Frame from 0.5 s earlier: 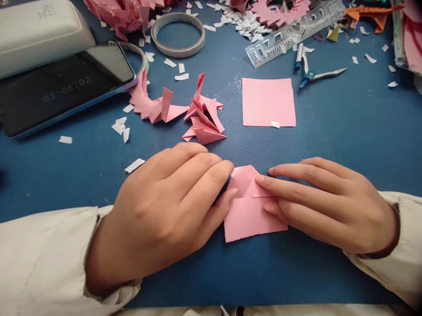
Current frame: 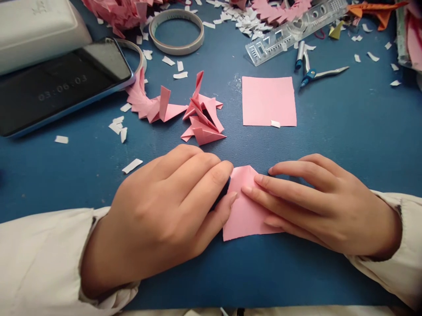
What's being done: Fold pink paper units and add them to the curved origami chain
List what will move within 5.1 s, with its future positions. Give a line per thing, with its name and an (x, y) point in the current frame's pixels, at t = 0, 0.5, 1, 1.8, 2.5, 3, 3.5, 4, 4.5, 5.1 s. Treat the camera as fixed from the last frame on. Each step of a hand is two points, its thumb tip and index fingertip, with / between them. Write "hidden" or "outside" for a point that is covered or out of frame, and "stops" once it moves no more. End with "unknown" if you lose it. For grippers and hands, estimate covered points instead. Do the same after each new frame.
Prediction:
left hand: (232, 190)/(230, 173) (228, 188)/(230, 169) (225, 181)/(220, 172) (226, 221)/(250, 195) (230, 220)/(250, 196) (237, 229)/(254, 197) (241, 228)/(252, 198) (241, 228)/(252, 196) (244, 225)/(253, 193) (230, 231)/(244, 210)
right hand: (268, 214)/(249, 189) (270, 209)/(245, 189) (270, 210)/(244, 192) (296, 212)/(261, 192) (290, 211)/(262, 193) (285, 208)/(258, 192) (278, 206)/(257, 194) (276, 208)/(256, 193) (276, 208)/(259, 201) (273, 213)/(259, 194)

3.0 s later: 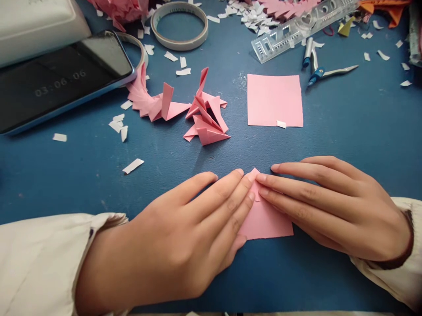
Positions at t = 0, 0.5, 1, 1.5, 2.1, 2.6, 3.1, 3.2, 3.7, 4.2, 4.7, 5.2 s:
left hand: (241, 233)/(259, 201) (245, 233)/(257, 201) (245, 233)/(257, 199) (248, 230)/(258, 196) (234, 236)/(248, 215) (247, 247)/(252, 210) (247, 244)/(257, 206) (248, 246)/(258, 205) (250, 244)/(256, 202) (246, 239)/(256, 200) (249, 247)/(251, 207) (245, 244)/(247, 207)
right hand: (291, 212)/(263, 195) (283, 211)/(262, 198) (281, 212)/(261, 197) (281, 212)/(263, 205) (278, 217)/(264, 197) (293, 228)/(277, 219) (294, 228)/(284, 223) (296, 227)/(282, 221) (288, 215)/(274, 199) (288, 218)/(270, 201) (287, 224)/(269, 211) (280, 223)/(272, 213)

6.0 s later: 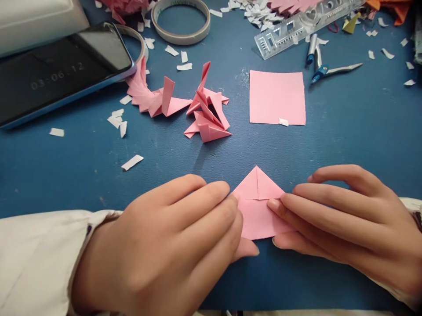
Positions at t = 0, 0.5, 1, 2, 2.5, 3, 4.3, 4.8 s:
pink paper square being folded: (257, 205) (257, 205) (257, 204) (258, 194) (258, 194) (256, 194) (254, 192) (252, 190)
left hand: (243, 238)/(242, 223) (249, 251)/(238, 227) (240, 235)/(236, 226) (232, 236)/(252, 214) (220, 236)/(248, 220) (220, 257)/(243, 228) (240, 240)/(243, 224) (233, 254)/(238, 234)
right hand: (289, 230)/(281, 217) (288, 226)/(280, 214) (286, 221)/(280, 214) (280, 204)/(280, 204) (280, 202)/(278, 202) (276, 212)/(272, 203) (277, 208)/(270, 206) (288, 212)/(260, 208)

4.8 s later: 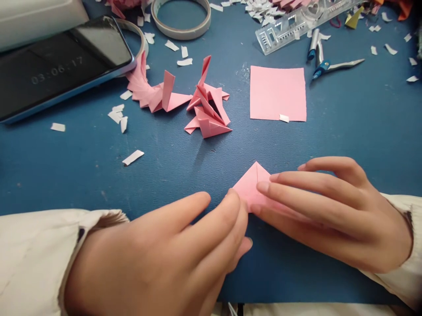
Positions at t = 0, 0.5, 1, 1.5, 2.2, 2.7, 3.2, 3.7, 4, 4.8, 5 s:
left hand: (235, 254)/(239, 234) (233, 255)/(236, 238) (229, 246)/(234, 234) (233, 222)/(232, 222) (235, 199)/(223, 202) (234, 240)/(253, 217) (227, 243)/(238, 218) (222, 240)/(227, 225) (225, 245)/(221, 237) (237, 230)/(250, 208) (245, 244)/(254, 210)
right hand: (292, 212)/(262, 207) (310, 235)/(287, 227) (278, 210)/(274, 202) (281, 206)/(285, 211) (284, 189)/(299, 201) (289, 205)/(276, 208) (291, 214)/(274, 205) (284, 215)/(257, 204) (290, 222)/(274, 217) (299, 221)/(279, 210) (288, 214)/(276, 202)

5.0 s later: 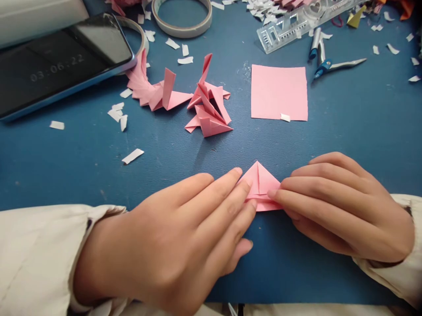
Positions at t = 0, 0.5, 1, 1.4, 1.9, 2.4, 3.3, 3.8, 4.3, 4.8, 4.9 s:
pink paper square being folded: (260, 188) (259, 187) (261, 184) (256, 184) (257, 183) (255, 182) (256, 185) (258, 186) (283, 218) (280, 256) (280, 257)
left hand: (244, 238)/(253, 205) (241, 236)/(259, 207) (241, 219)/(256, 192) (236, 245)/(251, 222) (237, 239)/(243, 216) (237, 228)/(243, 217) (236, 245)/(244, 226) (238, 219)/(231, 217) (249, 225)/(251, 230) (278, 235)/(248, 278) (279, 237)/(245, 282)
right hand: (286, 210)/(274, 198) (283, 192)/(285, 194) (287, 205)/(278, 203) (281, 220)/(269, 209) (281, 213)/(278, 206) (282, 207)/(268, 199) (279, 228)/(276, 222) (272, 218)/(283, 204) (302, 210)/(301, 212) (313, 242)/(294, 257) (310, 246)/(286, 252)

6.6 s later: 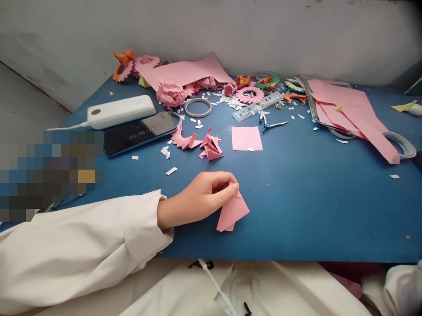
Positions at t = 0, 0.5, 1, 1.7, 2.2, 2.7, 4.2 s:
pink paper square being folded: (232, 211) (236, 207) (237, 203) (247, 190) (247, 179) (244, 178) (244, 175)
white wired earphone: (216, 286) (216, 286) (294, 276) (255, 284) (208, 271) stops
left hand: (241, 185)/(235, 200) (245, 183)/(234, 197) (245, 180)/(234, 192) (245, 176)/(237, 181) (247, 174)/(234, 181) (231, 181)/(225, 192) (238, 208)/(250, 181)

